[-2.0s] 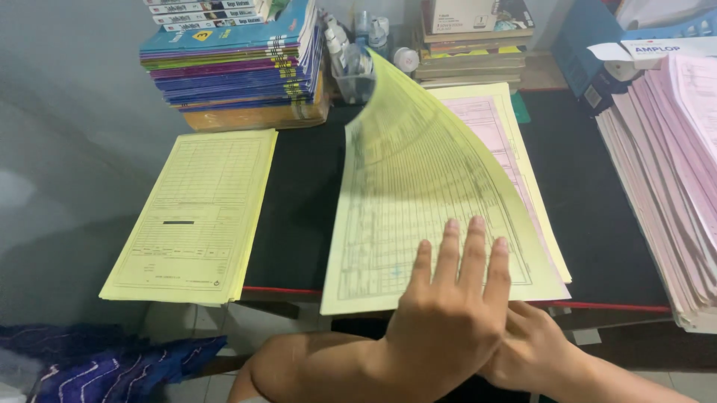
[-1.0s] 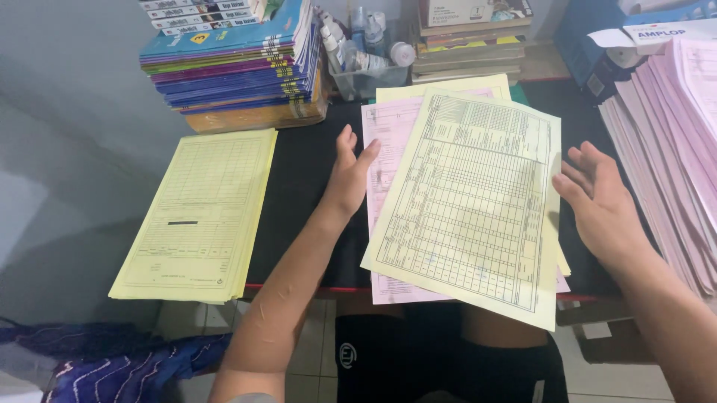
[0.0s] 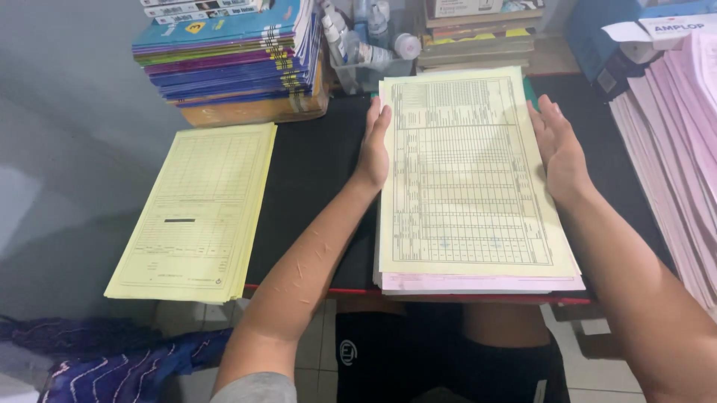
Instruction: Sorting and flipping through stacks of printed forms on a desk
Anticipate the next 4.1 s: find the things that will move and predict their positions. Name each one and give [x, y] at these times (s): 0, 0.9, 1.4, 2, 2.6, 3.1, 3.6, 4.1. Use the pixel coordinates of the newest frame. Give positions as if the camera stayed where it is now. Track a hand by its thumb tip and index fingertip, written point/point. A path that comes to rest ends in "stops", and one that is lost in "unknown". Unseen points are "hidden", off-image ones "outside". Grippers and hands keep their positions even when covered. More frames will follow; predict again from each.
left hand: [384, 110]/[376, 99] [367, 102]/[372, 87] [366, 75]/[387, 78] [379, 72]/[395, 78] [384, 72]/[385, 67] [383, 70]/[393, 82] stops
right hand: [553, 106]/[551, 103] [593, 95]/[570, 75] [549, 316]/[574, 243] [531, 274]/[551, 228] [544, 280]/[593, 223] [546, 279]/[586, 225] [568, 280]/[584, 223] [566, 283]/[588, 231]

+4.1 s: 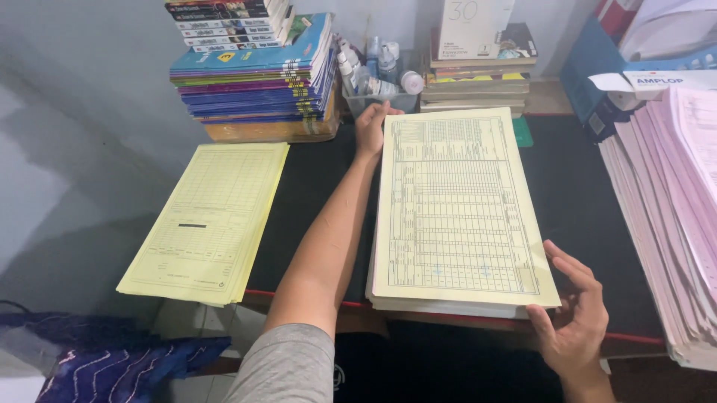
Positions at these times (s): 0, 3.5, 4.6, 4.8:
yellow form with dense table: [457, 204] [474, 195] hidden hidden
yellow form with black bar: [210, 218] [205, 180] [463, 198] [476, 194]
pink form with boxed sections: [702, 157] outside [567, 174] [567, 174]
left hand: [389, 103]/[393, 116] [176, 218]/[183, 224] [528, 291]/[527, 255] [538, 301]/[533, 239]
right hand: [531, 306]/[554, 261] outside [597, 287]/[601, 272] [607, 286]/[625, 253]

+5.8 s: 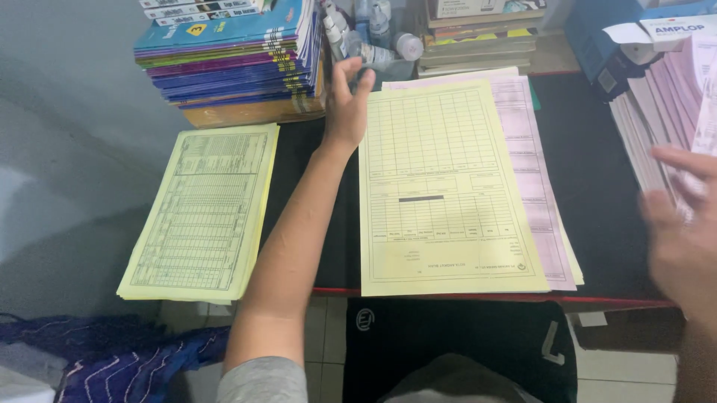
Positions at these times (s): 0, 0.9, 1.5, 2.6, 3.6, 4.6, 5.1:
yellow form with black bar: [441, 188] [447, 187] [466, 189] [467, 191] [471, 179] [468, 177] [479, 182]
pink form with boxed sections: [529, 179] [548, 170] [563, 196] [468, 70] [485, 68] hidden hidden
pink form with dark smudges: [706, 129] outside outside outside outside outside outside
left hand: [369, 76]/[361, 65] [361, 87]/[371, 74] [373, 89]/[372, 78] [362, 86]/[371, 75] [394, 49]/[405, 56] [375, 51]/[392, 61] [368, 186]/[337, 143]
right hand: [605, 190]/[634, 143] [558, 105]/[561, 81] [563, 103]/[565, 79] [574, 156]/[569, 116] [520, 286]/[558, 246] [556, 324]/[610, 269] unknown

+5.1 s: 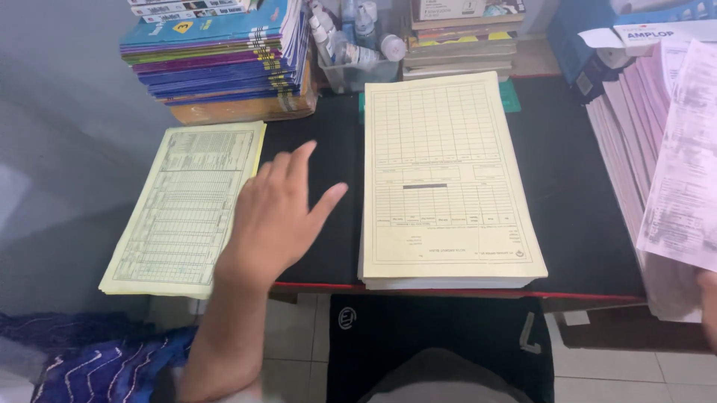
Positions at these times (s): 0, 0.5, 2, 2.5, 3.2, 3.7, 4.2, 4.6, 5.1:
pink form with dark smudges: outside outside [450, 193] [493, 194] [426, 82] [407, 86] [403, 83] [400, 83] [396, 85]
yellow form with dense table: [185, 206] [192, 210] [338, 120] [410, 198] [411, 195] [411, 196] [411, 191] stops
left hand: [340, 186]/[310, 144] [229, 267]/[208, 226] [374, 189]/[388, 149] [463, 220]/[442, 153] [352, 114]/[342, 96] [335, 108]/[338, 88] [337, 103]/[333, 83] [333, 104]/[337, 89] [331, 106]/[336, 87]

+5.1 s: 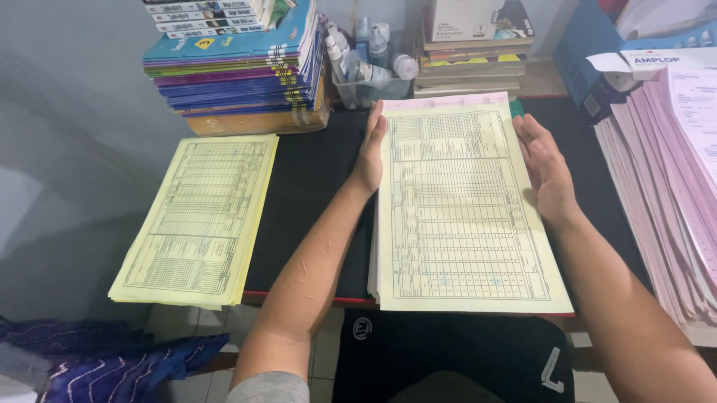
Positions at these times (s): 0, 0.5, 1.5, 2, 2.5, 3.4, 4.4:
left hand: [380, 119]/[381, 101] [383, 118]/[384, 100] [399, 97]/[404, 94] [400, 98]/[409, 93] [394, 94]/[405, 99] [377, 92]/[406, 100] [375, 180]/[369, 162]
right hand: [536, 145]/[525, 118] [549, 143]/[527, 116] [517, 318]/[543, 275] [520, 304]/[552, 259] [520, 311]/[552, 266] [521, 313]/[566, 269] [576, 225]/[548, 201]

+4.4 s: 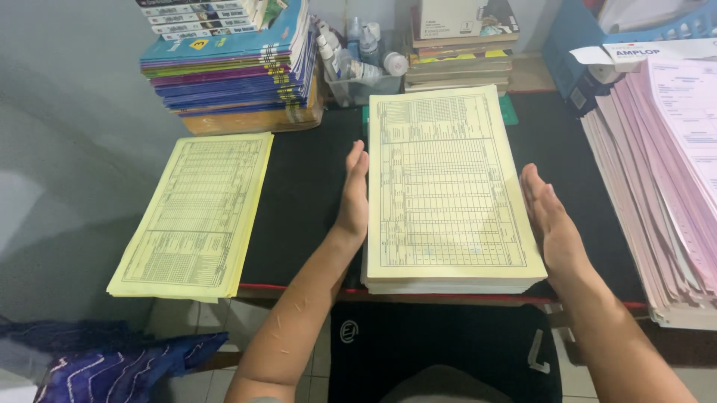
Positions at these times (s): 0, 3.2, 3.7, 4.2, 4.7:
yellow form with dense table: [448, 184] [435, 76] stops
yellow form with dense table: [197, 213] hidden [430, 123] [443, 185] [457, 197]
pale pink printed form: [688, 134] [550, 112] [527, 254] [503, 142] [512, 132]
right hand: [546, 185]/[524, 169] [543, 206]/[524, 171] [450, 263]/[452, 260] [605, 216]/[601, 211] [526, 101]/[539, 102]

